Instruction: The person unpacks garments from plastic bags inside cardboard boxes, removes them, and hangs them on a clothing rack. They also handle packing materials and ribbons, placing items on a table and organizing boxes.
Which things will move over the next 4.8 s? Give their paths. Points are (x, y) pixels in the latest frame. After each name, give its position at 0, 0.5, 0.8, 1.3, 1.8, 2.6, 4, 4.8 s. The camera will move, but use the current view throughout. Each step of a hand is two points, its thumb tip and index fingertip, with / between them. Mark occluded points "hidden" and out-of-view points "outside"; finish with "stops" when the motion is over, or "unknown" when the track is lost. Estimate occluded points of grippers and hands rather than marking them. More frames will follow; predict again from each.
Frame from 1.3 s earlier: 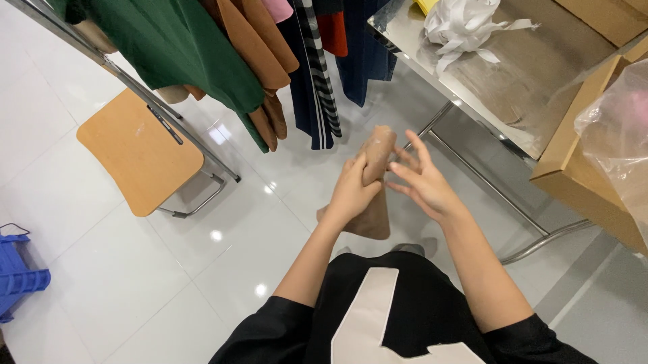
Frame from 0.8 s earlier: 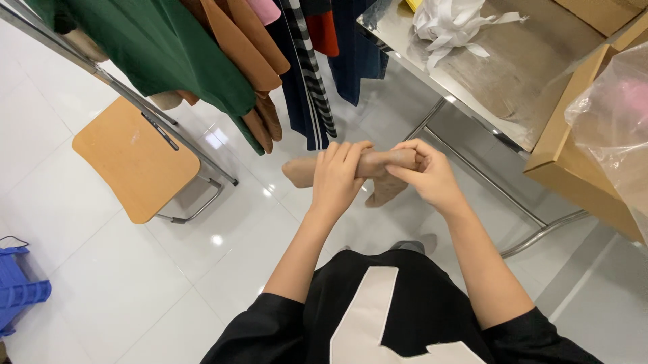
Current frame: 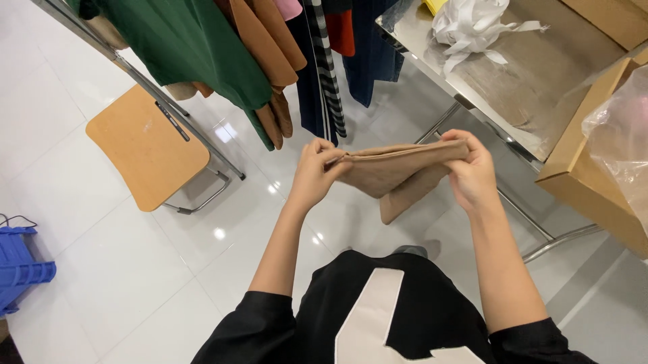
tan suede top: (397, 172) (357, 164) (339, 157) (322, 163) (270, 86) (204, 27) (267, 191) (252, 275)
silver metal hanger: hidden hidden hidden hidden hidden outside (340, 44) (218, 192)
left hand: (350, 165)/(347, 159) (359, 139)/(368, 127) (338, 105)/(327, 102) (305, 107)/(299, 107) (210, 50)/(230, 56) outside (240, 146)/(242, 153) (199, 273)/(206, 273)
right hand: (438, 161)/(445, 136) (368, 150)/(369, 136) (329, 107)/(332, 113) (310, 115)/(306, 128) (270, 56)/(280, 68) outside (336, 31)/(339, 55) (211, 178)/(231, 181)

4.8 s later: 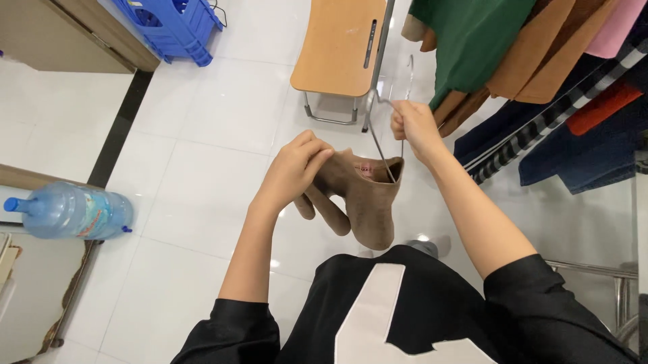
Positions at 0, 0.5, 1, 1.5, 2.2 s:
tan suede top: (356, 192) (338, 171) (357, 162) (397, 158) (440, 159)
silver metal hanger: (385, 116) (380, 131) (426, 112) (480, 106) (451, 116)
left hand: (331, 152)/(333, 157) (332, 119)/(332, 121) (320, 143)/(321, 138) (330, 126)/(333, 127) (383, 122)/(380, 119)
right hand: (392, 103)/(402, 119) (390, 95)/(385, 120) (441, 89)/(435, 113) (496, 72)/(480, 102) (453, 90)/(444, 101)

